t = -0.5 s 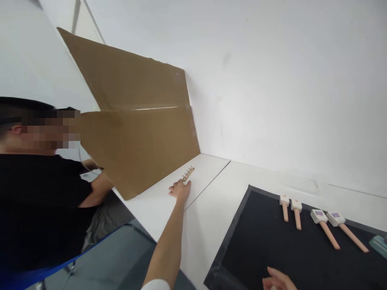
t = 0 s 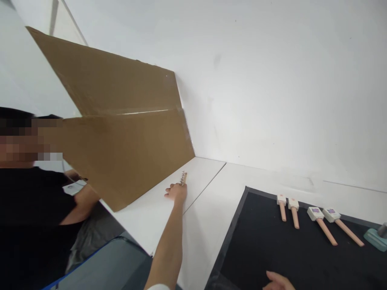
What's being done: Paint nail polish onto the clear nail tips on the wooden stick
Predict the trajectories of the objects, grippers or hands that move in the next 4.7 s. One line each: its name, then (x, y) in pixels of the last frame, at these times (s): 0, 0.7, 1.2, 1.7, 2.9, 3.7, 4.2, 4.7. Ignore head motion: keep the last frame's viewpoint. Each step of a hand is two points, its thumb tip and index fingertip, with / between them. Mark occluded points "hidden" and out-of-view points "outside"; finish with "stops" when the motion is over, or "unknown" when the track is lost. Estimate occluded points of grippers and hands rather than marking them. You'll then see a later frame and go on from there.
teal nail polish bottle: (375, 238) (375, 238) (375, 238) (374, 235) (335, 253) (332, 256) (329, 249) (329, 248)
silver polish brush cap: (383, 230) (383, 230) (383, 230) (381, 226) (344, 241) (346, 249) (339, 243) (333, 240)

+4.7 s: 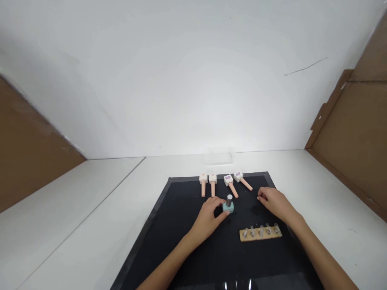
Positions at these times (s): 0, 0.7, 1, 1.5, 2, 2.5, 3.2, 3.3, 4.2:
wooden stick with clear nail tips: (261, 234) (261, 234) (256, 235) (239, 229) (239, 229) (239, 229) (240, 232) (240, 237) (221, 253)
left hand: (227, 210)/(228, 207) (224, 214)/(226, 204) (222, 214)/(225, 206) (223, 213)/(224, 208) (226, 212)/(227, 207) (211, 220)/(218, 211) (222, 244)/(219, 236) (223, 243)/(219, 234) (226, 214)/(234, 227)
right hand: (261, 196)/(259, 200) (289, 239)/(278, 231) (276, 237)/(272, 235) (251, 209)/(245, 202) (240, 201)/(232, 200) (236, 205)/(229, 202) (250, 195)/(243, 188) (253, 191)/(247, 186) (237, 236)/(224, 215)

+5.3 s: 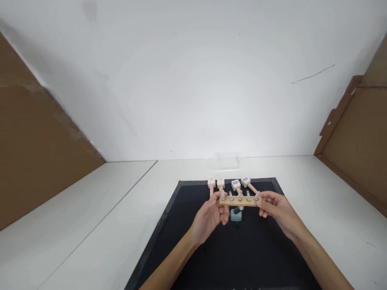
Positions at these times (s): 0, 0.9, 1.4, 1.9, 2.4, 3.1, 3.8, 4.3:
wooden stick with clear nail tips: (240, 201) (228, 200) (225, 196) (223, 195) (223, 193) (222, 195) (247, 225) (254, 239)
silver polish brush cap: (239, 209) (239, 209) (242, 205) (244, 203) (243, 204) (244, 203) (271, 182) (256, 212)
left hand: (220, 199)/(226, 198) (221, 195)/(218, 200) (218, 192)/(214, 195) (210, 190)/(211, 194) (210, 192)/(209, 194) (209, 192)/(208, 195) (228, 210)/(226, 219) (238, 222)/(236, 230)
right hand: (255, 201)/(254, 200) (250, 204)/(250, 196) (239, 206)/(237, 206) (243, 201)/(241, 204) (242, 202)/(240, 204) (244, 202)/(240, 203) (275, 183)/(270, 182) (258, 209)/(253, 214)

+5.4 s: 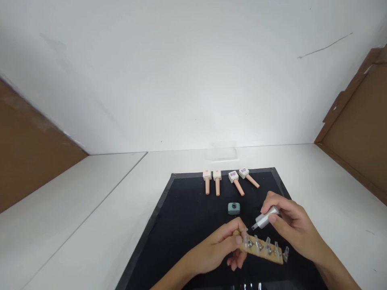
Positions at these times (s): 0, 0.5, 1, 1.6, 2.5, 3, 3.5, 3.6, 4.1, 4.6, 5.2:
silver polish brush cap: (267, 217) (264, 218) (266, 217) (277, 212) (262, 221) (264, 217) (262, 213) (264, 217) (264, 213) stops
right hand: (265, 214)/(262, 220) (261, 213)/(259, 220) (263, 211)/(261, 218) (273, 210)/(275, 217) (254, 224)/(254, 232) (259, 219)/(257, 226) (255, 215)/(255, 220) (256, 219)/(256, 224) (255, 216)/(255, 220) (254, 212)/(254, 215) (258, 211)/(255, 214)

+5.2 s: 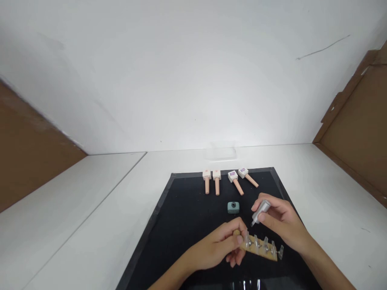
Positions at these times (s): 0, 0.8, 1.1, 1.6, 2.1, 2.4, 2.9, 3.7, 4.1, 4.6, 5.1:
wooden stick with clear nail tips: (257, 246) (255, 245) (255, 245) (252, 243) (251, 234) (252, 236) (254, 240) (250, 240) stops
silver polish brush cap: (261, 212) (268, 210) (270, 211) (269, 211) (268, 210) (259, 218) (262, 216) (260, 219) (257, 217) (258, 215) (260, 210)
left hand: (247, 234)/(241, 242) (242, 231)/(237, 238) (241, 231)/(236, 237) (238, 227)/(233, 234) (236, 217)/(232, 225) (237, 221)/(233, 228) (242, 227)/(237, 233) (246, 234)/(238, 241) (246, 235)/(237, 241) stops
right hand: (256, 212)/(253, 214) (265, 210)/(260, 211) (268, 209)/(261, 211) (268, 210)/(261, 212) (266, 211)/(258, 210) (257, 221)/(249, 219) (257, 217)/(251, 219) (251, 220)/(251, 225) (249, 217)/(251, 223) (249, 216)/(250, 221) (252, 210)/(253, 216)

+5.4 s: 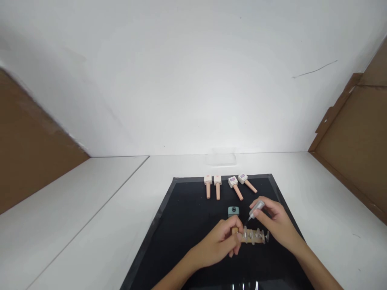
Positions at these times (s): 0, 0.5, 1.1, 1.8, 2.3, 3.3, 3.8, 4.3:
wooden stick with clear nail tips: (250, 237) (256, 262) (258, 266) (258, 266) (260, 265) (257, 268) (259, 272) (260, 268)
silver polish brush cap: (256, 209) (264, 211) (260, 227) (262, 217) (260, 219) (261, 215) (260, 215) (261, 218)
left hand: (247, 232)/(239, 237) (236, 235)/(235, 239) (242, 242)/(243, 241) (243, 243)/(241, 242) (240, 241)/(241, 243) (238, 244)/(238, 245) (241, 250)/(239, 248) (242, 246)/(241, 244)
right hand: (251, 208)/(251, 212) (264, 209)/(260, 216) (258, 232)/(254, 234) (257, 217)/(255, 223) (259, 221)/(253, 224) (259, 213)/(254, 218) (257, 212)/(253, 219) (259, 219)/(253, 224)

